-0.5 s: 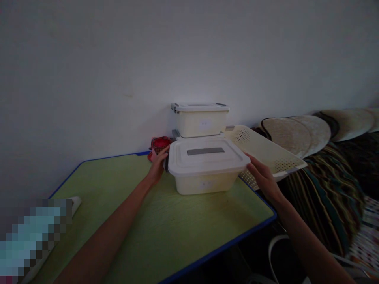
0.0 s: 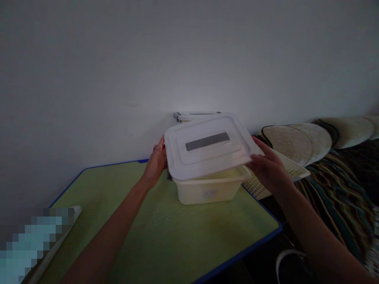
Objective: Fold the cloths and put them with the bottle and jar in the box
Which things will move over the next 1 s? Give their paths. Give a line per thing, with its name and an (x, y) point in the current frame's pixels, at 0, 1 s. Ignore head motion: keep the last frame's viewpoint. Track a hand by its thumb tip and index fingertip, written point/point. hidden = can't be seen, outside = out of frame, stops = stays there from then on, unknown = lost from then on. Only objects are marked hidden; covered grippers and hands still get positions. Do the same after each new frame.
white box lid with gray handle: (209, 144) (206, 115)
left hand: (163, 143)/(168, 134) (161, 140)/(167, 143)
right hand: (251, 153)/(251, 138) (233, 112)/(238, 114)

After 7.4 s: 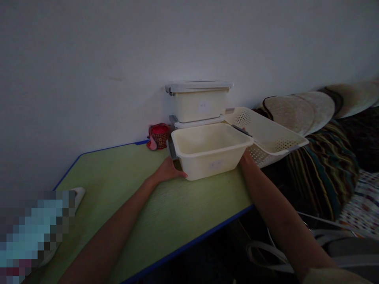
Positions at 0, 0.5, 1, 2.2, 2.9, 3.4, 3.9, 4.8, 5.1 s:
left hand: (188, 175)/(186, 153) (188, 175)/(186, 152) (181, 164)/(162, 136) (186, 168)/(171, 141) (186, 166)/(171, 139) (162, 146)/(166, 142) (171, 155)/(172, 151) (169, 156)/(170, 149) (172, 158)/(173, 148)

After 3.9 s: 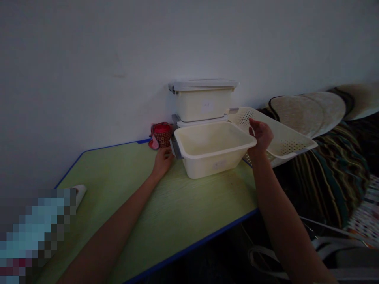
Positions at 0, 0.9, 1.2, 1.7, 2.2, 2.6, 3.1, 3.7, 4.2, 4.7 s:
red cylindrical pack with gold pattern: (162, 134) (162, 134) (162, 134) (167, 132) (165, 140) (159, 153) (144, 151) (144, 152) (154, 162) (156, 162)
pink and gray cloth: (154, 143) (154, 143) (154, 143) (155, 135) (156, 127) (170, 142) (160, 145) stops
left hand: (173, 154)/(174, 150) (170, 156)/(172, 148) (174, 158)/(175, 147) (171, 130)/(167, 126) (170, 140)/(170, 130) (156, 153)/(170, 146) (151, 142)/(137, 127) (145, 146)/(137, 144) (147, 152)/(156, 151) (153, 157)/(159, 155)
right hand: (261, 124)/(256, 124) (162, 197)/(164, 196) (163, 192)/(161, 191) (163, 193)/(162, 192) (164, 192)/(162, 192) (164, 192)/(160, 192) (165, 191)/(160, 192) (165, 192)/(159, 193) (165, 193)/(153, 186) (167, 189)/(157, 185)

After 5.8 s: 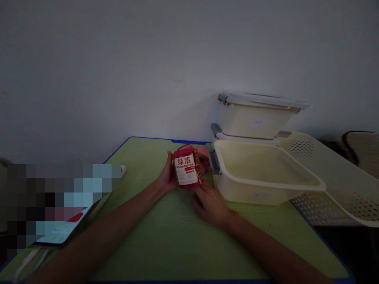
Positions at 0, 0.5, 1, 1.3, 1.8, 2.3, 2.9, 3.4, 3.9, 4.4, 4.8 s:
left hand: (170, 151)/(193, 154) (171, 150)/(192, 152) (170, 150)/(194, 156) (170, 150)/(194, 157) (169, 149)/(193, 152) (179, 154)/(194, 150) stops

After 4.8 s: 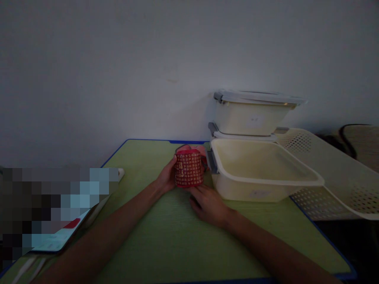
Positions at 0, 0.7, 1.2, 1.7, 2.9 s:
red cylindrical pack with gold pattern: (189, 168) (191, 167) (189, 169) (190, 170) (188, 149)
left hand: (179, 154)/(191, 154) (182, 162)/(188, 160) (178, 158)/(187, 158) (180, 158)/(186, 158) (192, 140)/(182, 130)

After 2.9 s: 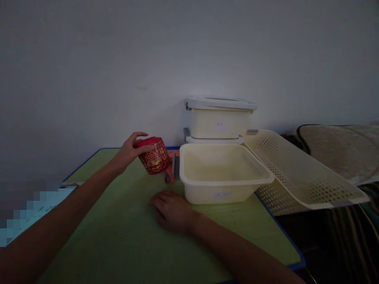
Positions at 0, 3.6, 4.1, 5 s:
red cylindrical pack with gold pattern: (154, 155) (227, 169) stops
left hand: (155, 146)/(149, 136) (225, 175)/(232, 157) (226, 173)/(229, 155) (176, 114)/(176, 119)
right hand: (155, 212)/(151, 207) (150, 222)/(146, 218) stops

